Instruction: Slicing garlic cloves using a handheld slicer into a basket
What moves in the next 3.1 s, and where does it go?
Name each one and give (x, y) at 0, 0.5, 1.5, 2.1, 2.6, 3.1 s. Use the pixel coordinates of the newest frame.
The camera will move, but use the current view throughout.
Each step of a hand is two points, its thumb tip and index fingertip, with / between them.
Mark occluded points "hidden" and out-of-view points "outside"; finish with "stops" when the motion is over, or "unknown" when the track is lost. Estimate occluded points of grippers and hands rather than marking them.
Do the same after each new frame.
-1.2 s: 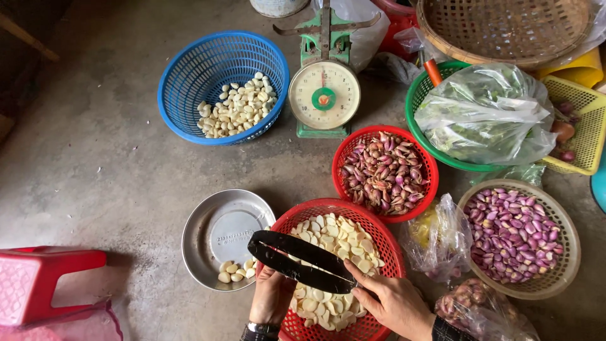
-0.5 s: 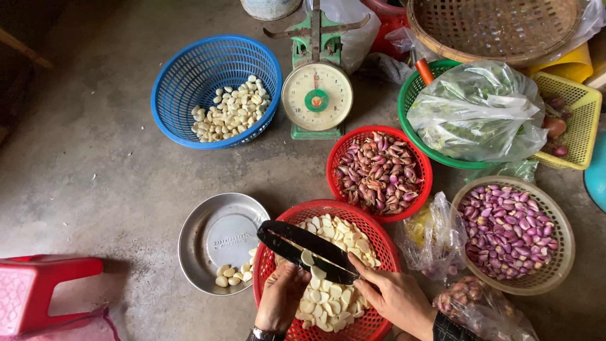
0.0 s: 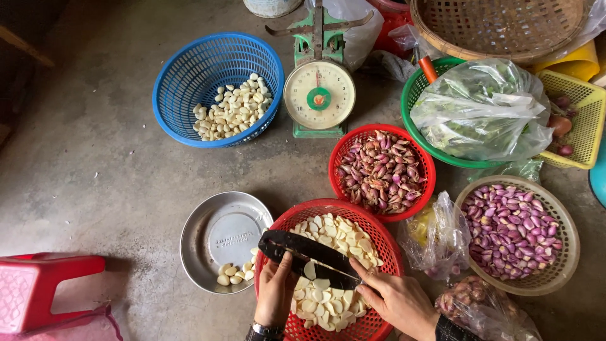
black handheld slicer: (311, 260) (312, 255) (300, 255) (309, 245) (311, 246) (311, 257)
left hand: (290, 256)/(297, 251) (315, 271)/(321, 270) (286, 259)/(287, 253) (302, 258)/(303, 255) (294, 252)/(296, 239) (284, 239)/(296, 233)

